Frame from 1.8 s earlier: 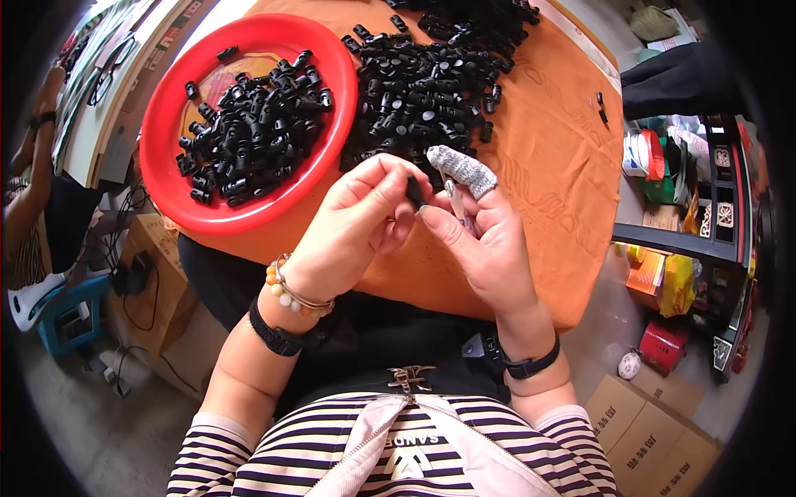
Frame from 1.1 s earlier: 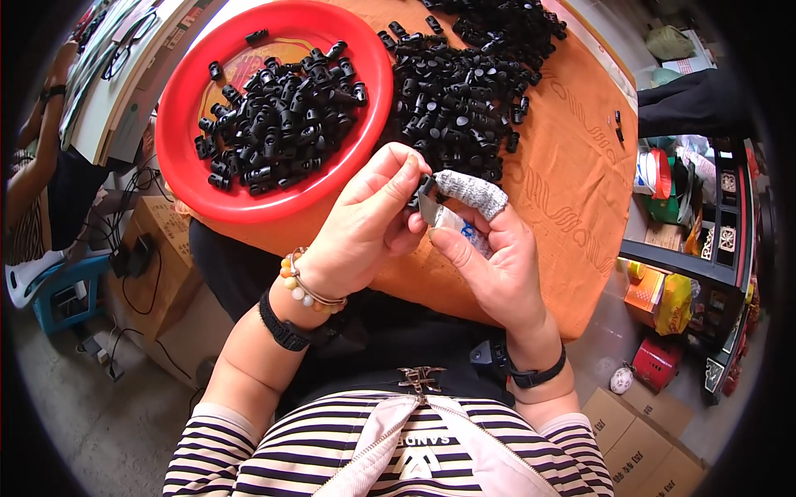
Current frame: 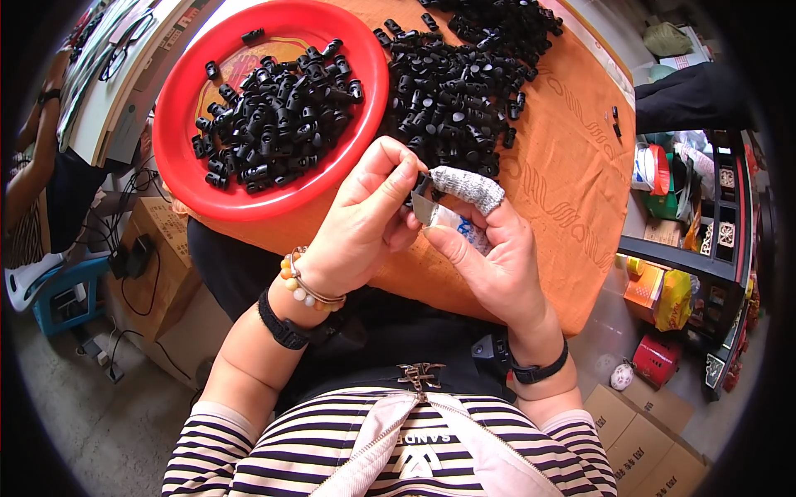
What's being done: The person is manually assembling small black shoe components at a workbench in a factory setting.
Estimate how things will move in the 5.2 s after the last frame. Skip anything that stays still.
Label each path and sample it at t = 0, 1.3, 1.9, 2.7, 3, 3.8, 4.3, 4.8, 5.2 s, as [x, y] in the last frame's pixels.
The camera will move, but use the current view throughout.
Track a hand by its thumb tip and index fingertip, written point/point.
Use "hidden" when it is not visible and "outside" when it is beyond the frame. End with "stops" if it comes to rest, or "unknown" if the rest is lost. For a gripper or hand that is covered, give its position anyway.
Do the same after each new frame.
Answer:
small blade with tape-wrapped handle: [442, 217] [446, 216] [452, 207] [538, 181] [515, 196] [514, 199] [476, 207] [449, 214] [447, 213]
small black plastic cord lock: [418, 190] [419, 195] [417, 199] [318, 86] hidden hidden hidden hidden hidden
small black plastic cord lock: hidden hidden hidden [488, 198] [488, 198] [487, 201] [433, 190] [420, 179] [424, 181]
left hand: [409, 157]/[414, 171] [409, 165]/[416, 179] [410, 167]/[418, 181] [296, 112]/[312, 69] [312, 117]/[336, 66] [430, 188]/[445, 171] [421, 179]/[444, 184] [404, 166]/[426, 161] [409, 168]/[429, 166]
right hand: [437, 226]/[442, 175] [441, 228]/[442, 185] [446, 224]/[447, 181] [515, 181]/[530, 144] [499, 201]/[519, 167] [496, 204]/[526, 155] [451, 222]/[479, 144] [446, 228]/[447, 186] [443, 229]/[445, 190]

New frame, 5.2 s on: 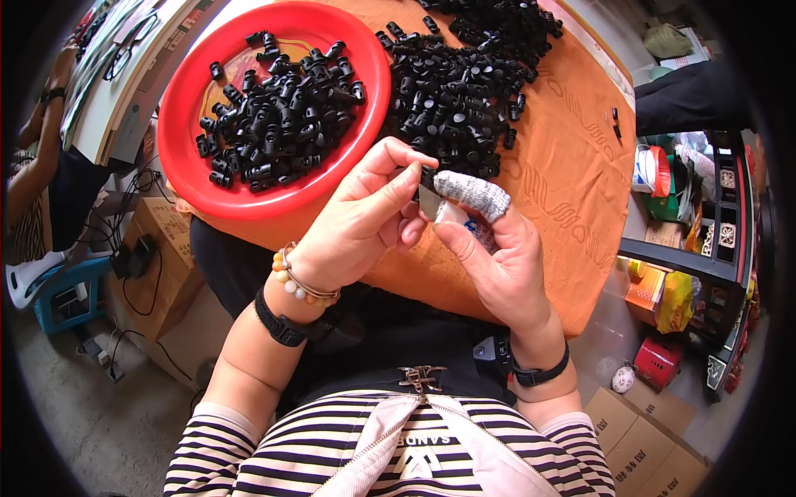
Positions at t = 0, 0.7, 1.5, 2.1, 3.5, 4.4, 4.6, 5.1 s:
small blade with tape-wrapped handle: [448, 212] [452, 213] [446, 216] hidden [468, 196] [448, 213] [440, 218] [438, 216]
small black plastic cord lock: [425, 180] [422, 187] [423, 184] [424, 184] [422, 184] [404, 179] [408, 183] [409, 187]
left hand: [411, 168]/[430, 165] [409, 170]/[429, 167] [409, 171]/[425, 171] [410, 169]/[429, 169] [401, 163]/[418, 165] [390, 150]/[409, 166] [396, 151]/[410, 165] [398, 155]/[404, 166]

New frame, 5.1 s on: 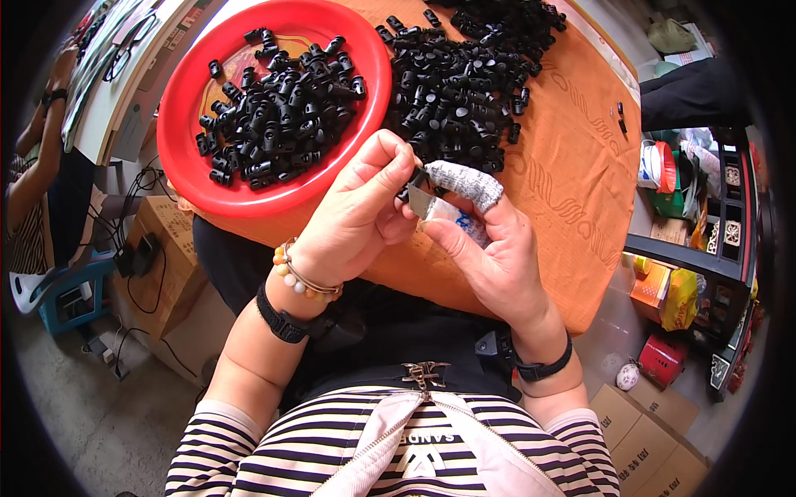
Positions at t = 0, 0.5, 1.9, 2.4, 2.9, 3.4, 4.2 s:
small blade with tape-wrapped handle: [440, 212] [450, 208] [493, 210] [488, 242] [489, 259] [501, 237] [501, 187]
small black plastic cord lock: [410, 183] [412, 187] [449, 222] [456, 218] [465, 227] [473, 224] [339, 115]
left hand: [399, 151]/[405, 162] [404, 154]/[413, 165] [447, 182]/[451, 197] [449, 185]/[458, 197] [459, 196]/[464, 207] [468, 192]/[473, 204] [316, 111]/[332, 103]
right hand: [433, 226]/[441, 176] [441, 223]/[444, 176] [474, 207]/[481, 154] [485, 253]/[486, 203] [483, 271]/[491, 222] [497, 251]/[500, 208] [481, 191]/[495, 155]

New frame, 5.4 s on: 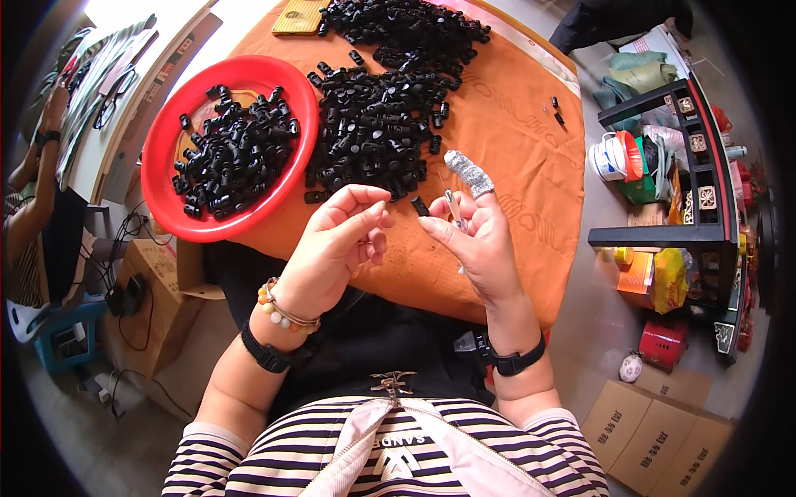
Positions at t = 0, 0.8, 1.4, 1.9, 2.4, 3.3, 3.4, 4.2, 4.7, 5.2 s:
small blade with tape-wrapped handle: [455, 211] [431, 225] [415, 240] [411, 239] [419, 217] [412, 242] [412, 242] [422, 214] [459, 195] [428, 175]
small black plastic cord lock: [420, 207] [390, 217] [389, 216] [385, 217] [385, 222] [387, 217] [386, 217] [388, 223] [298, 173] hidden
left hand: [375, 208]/[387, 198] [378, 205]/[407, 205] [375, 205]/[385, 201] [373, 205]/[377, 209] [373, 206]/[380, 211] [374, 205]/[378, 212] [374, 205]/[378, 211] [377, 208]/[380, 214] [285, 168]/[295, 163] [254, 158]/[263, 150]
right hand: [427, 220]/[448, 168] [426, 239]/[433, 190] [408, 251]/[411, 208] [409, 249]/[407, 212] [415, 229]/[407, 198] [411, 253]/[410, 211] [411, 252]/[409, 213] [412, 227]/[413, 189] [436, 198]/[443, 166] [413, 185]/[437, 145]

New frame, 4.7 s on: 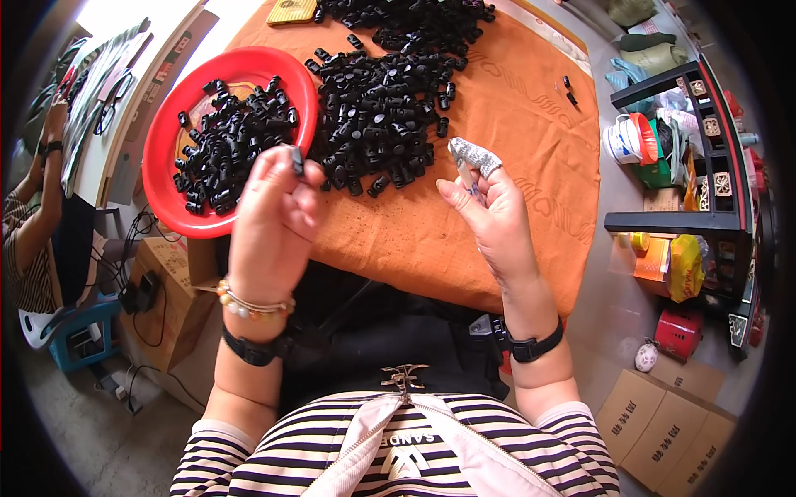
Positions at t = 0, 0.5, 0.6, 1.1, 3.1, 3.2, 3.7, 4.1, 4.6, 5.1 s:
small blade with tape-wrapped handle: [469, 180] [436, 160] [428, 158] [440, 191] [418, 227] [416, 228] [420, 234] [420, 228] [440, 202] [421, 215]
small black plastic cord lock: [397, 178] [397, 178] [397, 178] [417, 187] [388, 209] [389, 207] [391, 210] [390, 211] [396, 213] [385, 205]
left hand: [283, 158]/[294, 153] [251, 151]/[260, 141] [296, 167]/[304, 160] [373, 202]/[380, 198] [371, 204]/[378, 205] [371, 203]/[379, 204] [373, 206]/[378, 205] [372, 208]/[377, 206] [378, 208]/[385, 206] [366, 199]/[376, 195]
right hand: [444, 184]/[451, 149] [421, 171]/[444, 128] [417, 167]/[439, 123] [422, 199]/[444, 138] [414, 242]/[407, 206] [414, 245]/[410, 206] [417, 247]/[412, 210] [419, 242]/[411, 210] [424, 211]/[417, 184] [422, 229]/[416, 196]

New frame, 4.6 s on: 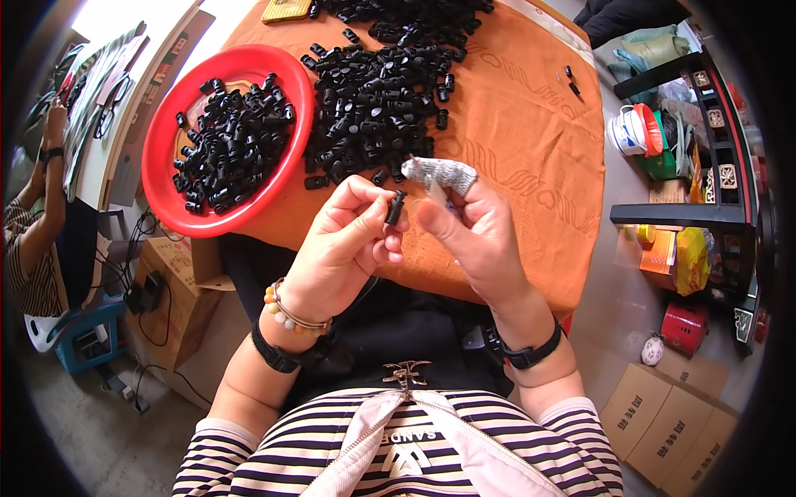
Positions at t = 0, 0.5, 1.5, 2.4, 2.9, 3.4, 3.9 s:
small blade with tape-wrapped handle: [438, 195] [419, 210] [410, 227] [439, 199] [415, 207] [400, 231] [399, 231]
small black plastic cord lock: [394, 207] [382, 200] [385, 201] [396, 212] [363, 201] [368, 208] [370, 210]
left hand: [374, 203]/[382, 201] [362, 194]/[373, 190] [366, 202]/[372, 197] [376, 206]/[395, 205] [344, 185]/[375, 186] [347, 186]/[364, 190] [353, 191]/[358, 197]
right hand: [421, 205]/[414, 177] [420, 224]/[414, 189] [409, 238]/[401, 202] [413, 215]/[418, 167] [416, 225]/[411, 177] [400, 245]/[393, 198] [400, 241]/[394, 202]

